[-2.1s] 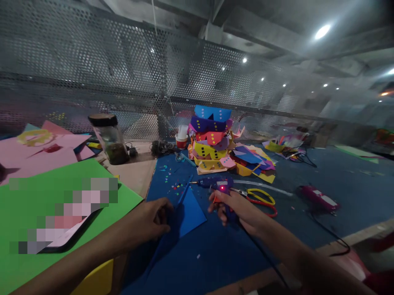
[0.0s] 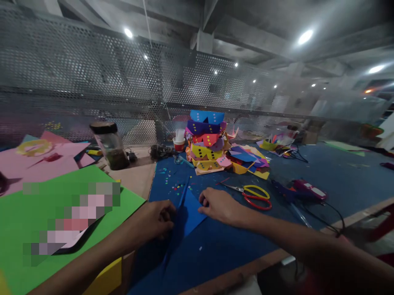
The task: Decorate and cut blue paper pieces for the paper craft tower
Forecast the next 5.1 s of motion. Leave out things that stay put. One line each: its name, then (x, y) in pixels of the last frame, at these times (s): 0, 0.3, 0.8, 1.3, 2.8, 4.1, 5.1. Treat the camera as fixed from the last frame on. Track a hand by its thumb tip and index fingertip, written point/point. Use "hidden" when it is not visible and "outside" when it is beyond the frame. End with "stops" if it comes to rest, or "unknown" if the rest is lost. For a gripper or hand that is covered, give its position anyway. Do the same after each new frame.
blue paper triangle with folded edge: (190, 212) (187, 217) (188, 211) (186, 206) (186, 206) (185, 204) (183, 198)
left hand: (173, 225)/(176, 216) (173, 228)/(175, 223) (162, 207)/(165, 198) (159, 213)/(161, 215) (163, 216)/(161, 219) (174, 237)/(180, 224) (176, 225)/(184, 212)
right hand: (201, 211)/(201, 205) (196, 208)/(195, 203) (190, 194)/(185, 193) (189, 195)/(188, 195) (203, 213)/(206, 211) (202, 210)/(204, 208) (194, 215)/(187, 211)

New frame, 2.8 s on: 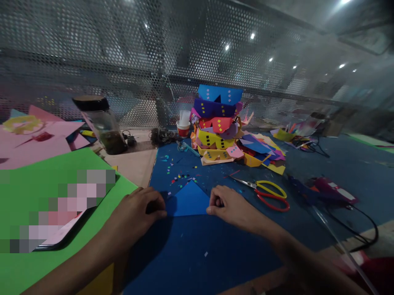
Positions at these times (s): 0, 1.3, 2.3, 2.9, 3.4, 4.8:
blue paper triangle with folded edge: (190, 202) (189, 199) (186, 191) (187, 192) (188, 191) (183, 191)
scissors with red and yellow handles: (262, 191) (262, 191) (262, 191) (262, 191) (262, 191) (203, 184)
left hand: (163, 211)/(162, 213) (175, 234)/(183, 219) (178, 222)/(187, 207) (177, 218)/(183, 207) stops
right hand: (209, 210)/(213, 209) (208, 206)/(210, 204) (199, 212)/(191, 207) (206, 206)/(200, 205) (208, 207)/(203, 203) (188, 182)/(191, 200)

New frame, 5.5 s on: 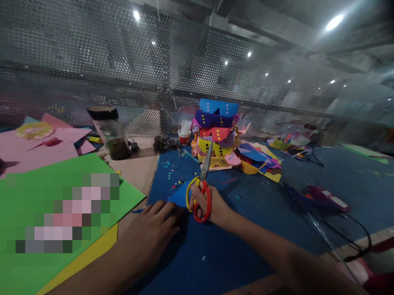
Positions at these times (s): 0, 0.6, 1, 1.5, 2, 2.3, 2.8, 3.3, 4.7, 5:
blue paper triangle with folded edge: (182, 197) (184, 197) (185, 196) (187, 197) (189, 197) (189, 197) (187, 197) (181, 197) (172, 200) (171, 201)
scissors with red and yellow handles: (201, 187) (205, 187) (208, 187) (214, 187) (229, 188) (230, 187) (210, 189) (201, 190) (186, 191) (184, 189)
left hand: (175, 224)/(184, 214) (174, 225)/(184, 212) (173, 223)/(184, 211) (174, 223)/(184, 211) (174, 224)/(184, 211) (175, 223)/(184, 211) (173, 223)/(183, 213) (162, 208)/(172, 213) (151, 207)/(156, 204) (150, 207)/(154, 205)
right hand: (191, 184)/(191, 205) (194, 184)/(195, 205) (197, 185)/(197, 206) (203, 184)/(204, 206) (215, 184)/(218, 205) (217, 184)/(221, 205) (197, 188)/(200, 205) (189, 188)/(190, 209) (174, 188)/(177, 207) (172, 187)/(174, 207)

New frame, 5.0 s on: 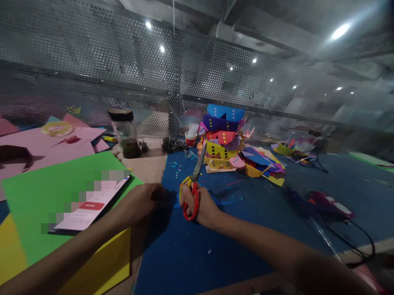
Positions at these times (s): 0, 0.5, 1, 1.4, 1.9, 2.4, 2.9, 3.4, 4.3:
blue paper triangle with folded edge: (178, 198) (200, 194) (199, 194) (185, 199) (193, 197) (195, 196) (185, 196) (185, 194) (196, 195)
scissors with red and yellow handles: (193, 186) (187, 188) (185, 187) (200, 188) (220, 189) (229, 189) (202, 187) (203, 188) (228, 188)
left hand: (159, 203)/(163, 201) (161, 203)/(163, 203) (162, 202)/(163, 202) (156, 204)/(162, 201) (161, 202)/(165, 202) (163, 206)/(174, 209) (165, 216)/(173, 216) (168, 214)/(179, 212) (164, 215)/(181, 210)
right hand: (182, 184)/(182, 203) (174, 185)/(173, 205) (174, 186)/(172, 206) (189, 187)/(188, 206) (208, 186)/(207, 204) (218, 184)/(217, 203) (191, 185)/(191, 204) (193, 186)/(193, 204) (217, 185)/(216, 203)

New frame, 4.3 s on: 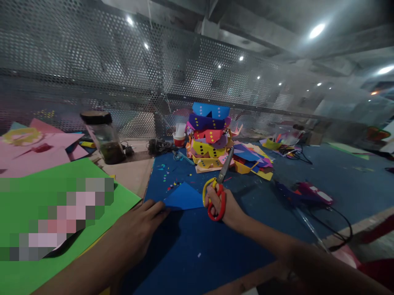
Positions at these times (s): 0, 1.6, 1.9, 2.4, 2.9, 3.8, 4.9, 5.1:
scissors with red and yellow handles: (217, 188) (180, 191) (173, 192) (208, 190) (228, 189) (251, 193) stops
left hand: (151, 223)/(170, 214) (142, 216)/(155, 220) (141, 216)/(156, 219) (146, 216)/(169, 212) (148, 216)/(172, 210) (151, 216)/(173, 209) (157, 219)/(173, 212) (156, 222)/(173, 213)
right hand: (206, 185)/(206, 203) (167, 190)/(168, 210) (158, 195)/(163, 207) (197, 186)/(197, 205) (214, 185)/(215, 203) (250, 197)/(256, 193) (187, 187)/(190, 185) (185, 191)/(196, 190)

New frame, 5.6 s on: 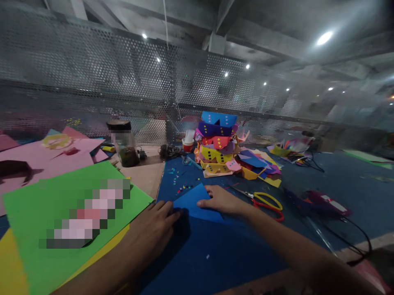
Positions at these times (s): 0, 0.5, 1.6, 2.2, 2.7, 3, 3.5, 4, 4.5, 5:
blue paper triangle with folded edge: (197, 204) (197, 206) (189, 225) (190, 220) (194, 227) (196, 225) (199, 222) (199, 223) (197, 222) (198, 217)
left hand: (168, 222)/(183, 213) (170, 219)/(183, 211) (186, 206)/(177, 196) (183, 209)/(179, 210) (186, 212)/(186, 213) (180, 211)/(182, 212) (173, 209)/(188, 209) (173, 219)/(192, 216) (185, 231)/(190, 221) (188, 227)/(188, 222)
right hand: (196, 204)/(197, 200) (196, 210)/(194, 197) (194, 191)/(195, 187) (201, 187)/(200, 190) (196, 208)/(196, 209) (204, 204)/(204, 207) (206, 204)/(202, 204) (204, 206)/(204, 205) (200, 253)/(202, 230) (200, 236)/(201, 228)

